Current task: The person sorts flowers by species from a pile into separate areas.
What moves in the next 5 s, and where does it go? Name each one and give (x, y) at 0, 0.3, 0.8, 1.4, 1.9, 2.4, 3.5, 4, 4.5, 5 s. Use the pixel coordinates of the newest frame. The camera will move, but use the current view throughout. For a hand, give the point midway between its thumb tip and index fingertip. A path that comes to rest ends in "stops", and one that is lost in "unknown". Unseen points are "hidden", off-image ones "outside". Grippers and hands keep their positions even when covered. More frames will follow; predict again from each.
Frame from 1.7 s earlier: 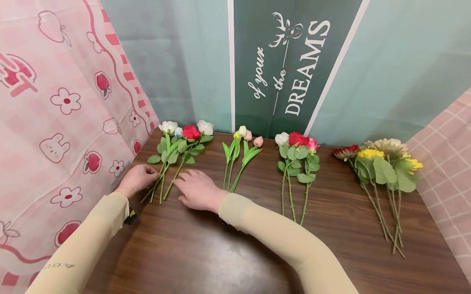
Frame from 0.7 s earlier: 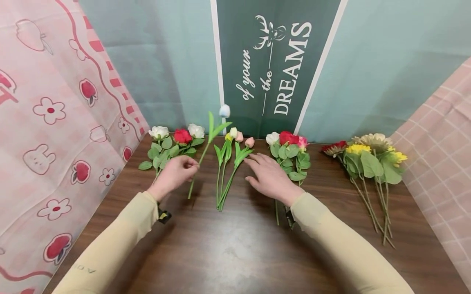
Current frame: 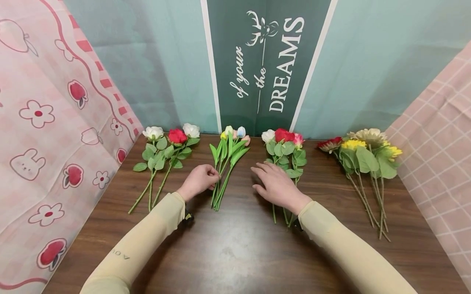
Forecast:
red rose: (160, 163) (160, 163) (160, 163) (160, 163) (160, 163) (157, 164) (208, 137) (276, 147) (280, 149) (305, 162)
left hand: (223, 179) (223, 180) (223, 181) (160, 171) (140, 193) (141, 195) (210, 175) (272, 186) (277, 191) (281, 204)
right hand: (257, 178) (257, 179) (257, 179) (214, 168) (173, 184) (180, 187) (241, 150) (279, 158) (282, 161) (310, 167)

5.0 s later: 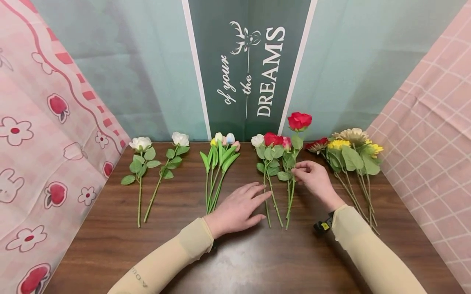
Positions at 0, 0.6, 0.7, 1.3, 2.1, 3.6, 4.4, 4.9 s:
red rose: (294, 163) (295, 171) (295, 171) (289, 170) (299, 150) stops
white rose: (141, 176) (141, 176) (141, 176) (141, 176) (141, 176) (139, 166) (265, 154) (273, 159)
left hand: (273, 206) (276, 217) (275, 217) (272, 217) (182, 176) (144, 187) (263, 183) (273, 192)
right hand: (299, 168) (300, 178) (299, 177) (294, 175) (264, 171) (201, 187) (270, 161) (276, 169)

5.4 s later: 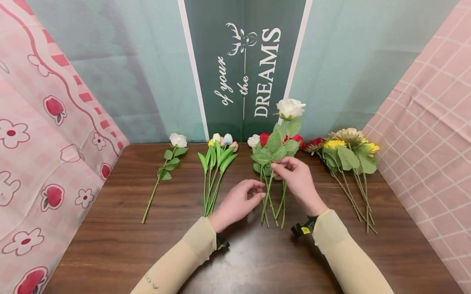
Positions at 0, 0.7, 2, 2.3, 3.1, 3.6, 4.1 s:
white rose: (277, 158) (282, 169) (283, 160) stops
white rose: (163, 171) (163, 171) (163, 171) (156, 171) (195, 147) (259, 147) (269, 157)
left hand: (269, 193) (261, 206) (151, 197) (146, 198) (193, 179) (256, 181) (267, 192)
right hand: (279, 166) (290, 171) (197, 183) (191, 189) (237, 168) (263, 160) (270, 167)

